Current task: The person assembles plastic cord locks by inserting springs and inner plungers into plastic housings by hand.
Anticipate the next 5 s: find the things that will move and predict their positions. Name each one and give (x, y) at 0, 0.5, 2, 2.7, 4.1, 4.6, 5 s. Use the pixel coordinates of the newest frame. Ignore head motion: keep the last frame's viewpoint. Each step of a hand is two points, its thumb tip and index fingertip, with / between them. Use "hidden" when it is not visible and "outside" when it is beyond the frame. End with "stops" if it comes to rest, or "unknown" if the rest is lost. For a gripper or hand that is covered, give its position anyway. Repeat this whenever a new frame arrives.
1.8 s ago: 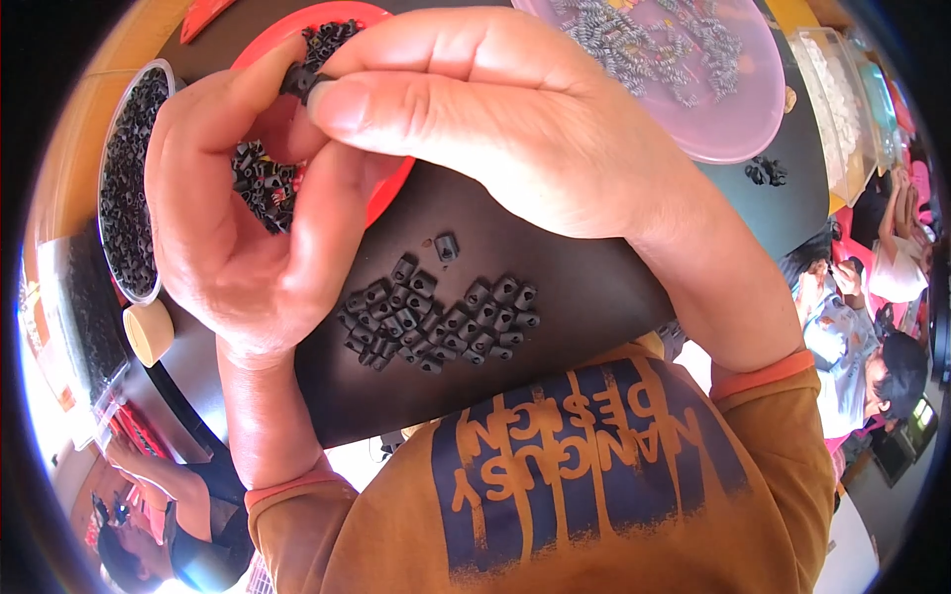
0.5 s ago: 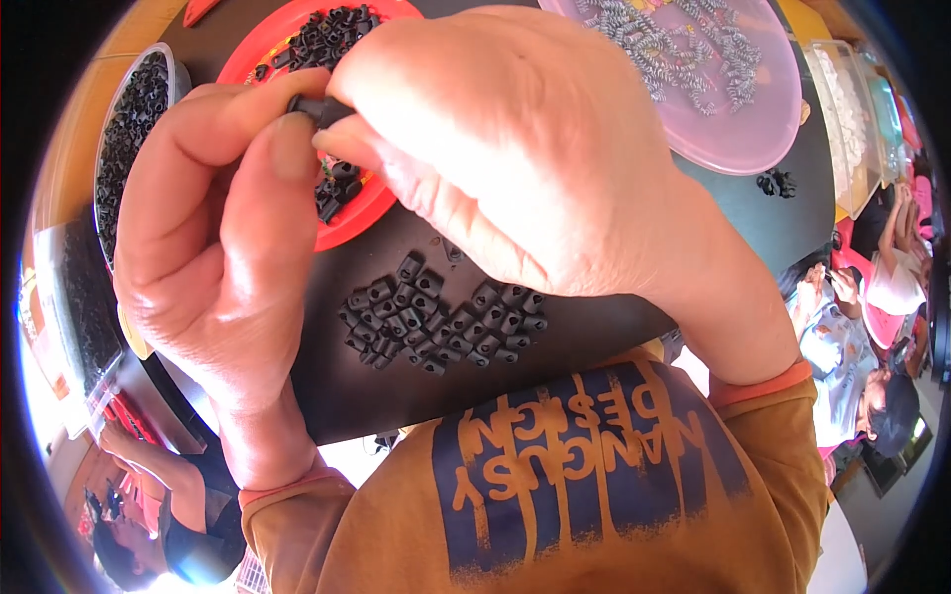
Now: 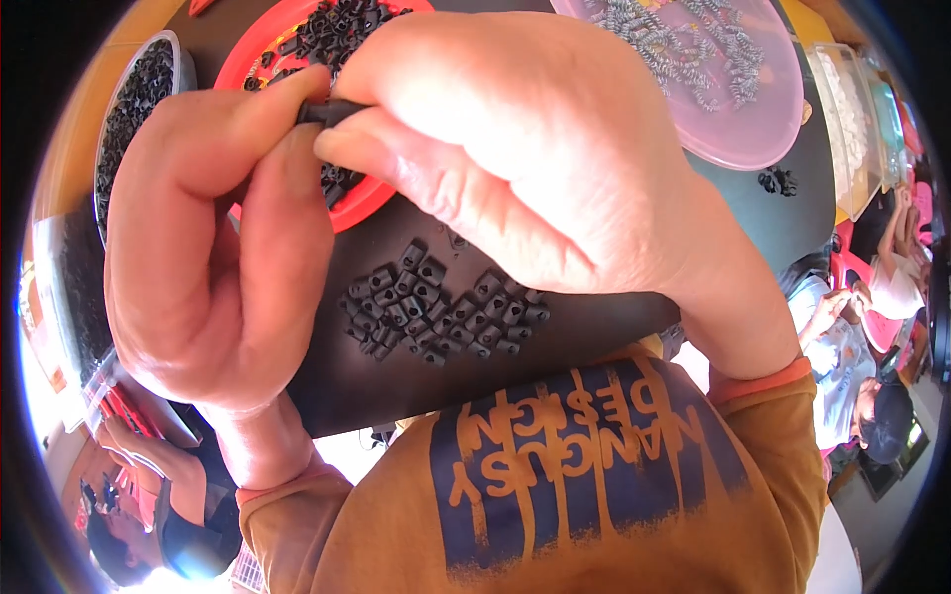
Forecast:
black plastic cord lock: (330, 113) (317, 66) hidden hidden hidden hidden hidden
left hand: (268, 135)/(292, 82) (314, 147)/(311, 39) unknown
right hand: (365, 177)/(402, 157) (334, 99)/(345, 142) outside/(377, 107) outside/(396, 63) (344, 54)/(352, 71) (352, 63)/(349, 73) (348, 62)/(346, 65)

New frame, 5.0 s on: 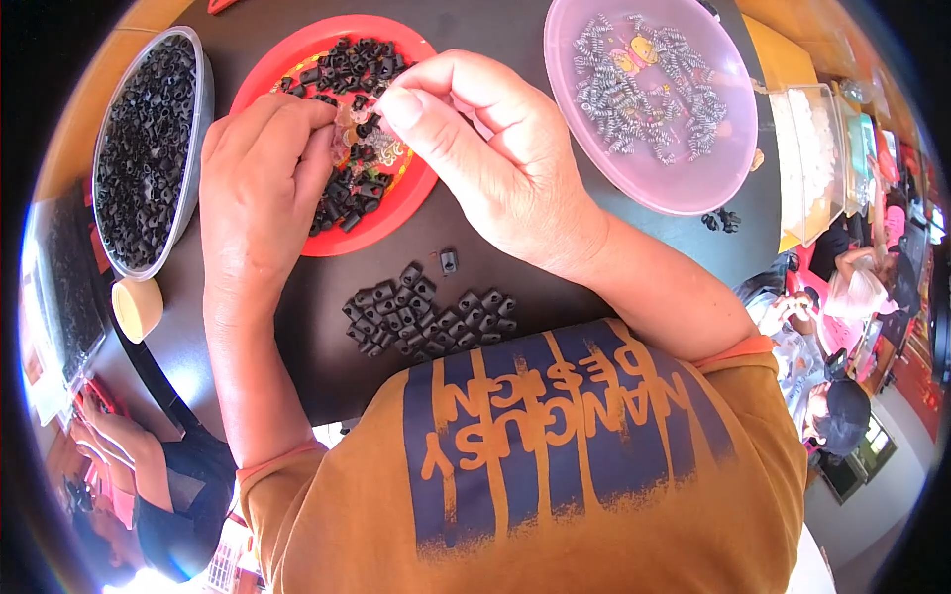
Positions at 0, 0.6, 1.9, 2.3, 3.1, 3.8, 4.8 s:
black cord lock housing: hidden (320, 115) (324, 304) (325, 312) (333, 327) (340, 341) (352, 200)
left hand: (327, 138)/(328, 119) (310, 126)/(328, 90) (330, 116)/(337, 96) (333, 120)/(337, 103) (296, 169)/(306, 151) (344, 183)/(335, 173) (297, 233)/(292, 209)
right hand: (398, 111)/(388, 108) (391, 118)/(378, 116) (341, 323)/(330, 293) (348, 314)/(338, 294) (377, 356)/(381, 331) (373, 337)/(348, 320) (361, 227)/(365, 198)

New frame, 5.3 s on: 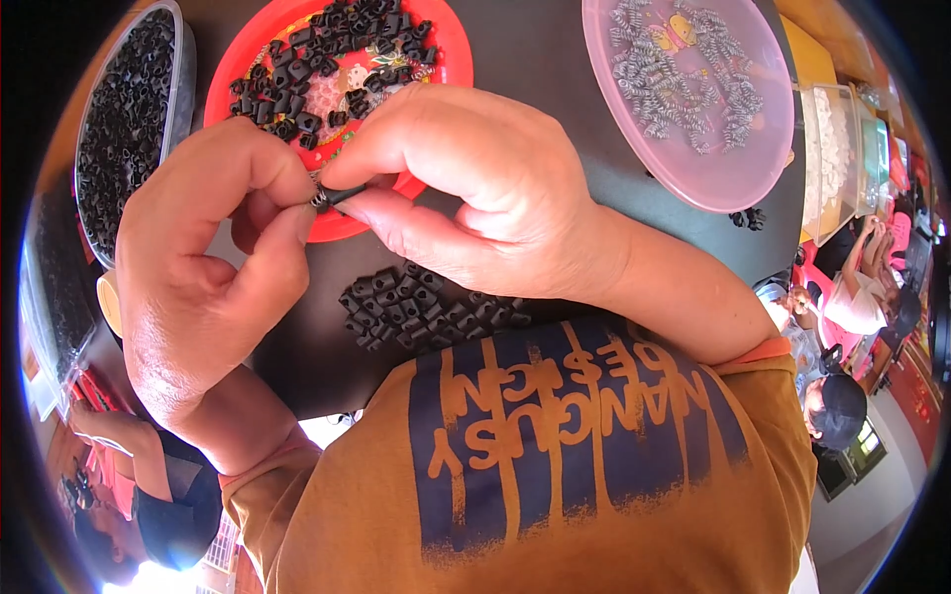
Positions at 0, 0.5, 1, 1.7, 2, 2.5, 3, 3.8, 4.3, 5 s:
black cord lock housing: (343, 193) (354, 163) (408, 27) (369, 99) (363, 107) (356, 120) (369, 122) (390, 84) (382, 89) (369, 92)
small metal coil spring: (319, 198) (333, 165) (394, 24) (353, 99) hidden hidden hidden hidden hidden hidden
black cord lock plunger: hidden hidden hidden (321, 99) (324, 108) (324, 117) (343, 127) (375, 86) (371, 86) (359, 88)
left hand: (280, 224)/(276, 207) (302, 190)/(298, 180) (314, 122)/(322, 93) (302, 125)/(308, 89) (294, 130)/(310, 81) (289, 135)/(309, 89) (311, 145)/(327, 110) (361, 138)/(371, 51) (382, 128)/(383, 34) (371, 133)/(366, 51)
right hand: (359, 221)/(360, 187) (358, 194)/(364, 161) (421, 50)/(413, 13) (362, 132)/(367, 101) (354, 142)/(360, 109) (355, 151)/(362, 102) (366, 159)/(381, 107) (409, 107)/(427, 73) (406, 82)/(400, 57) (384, 101)/(385, 62)

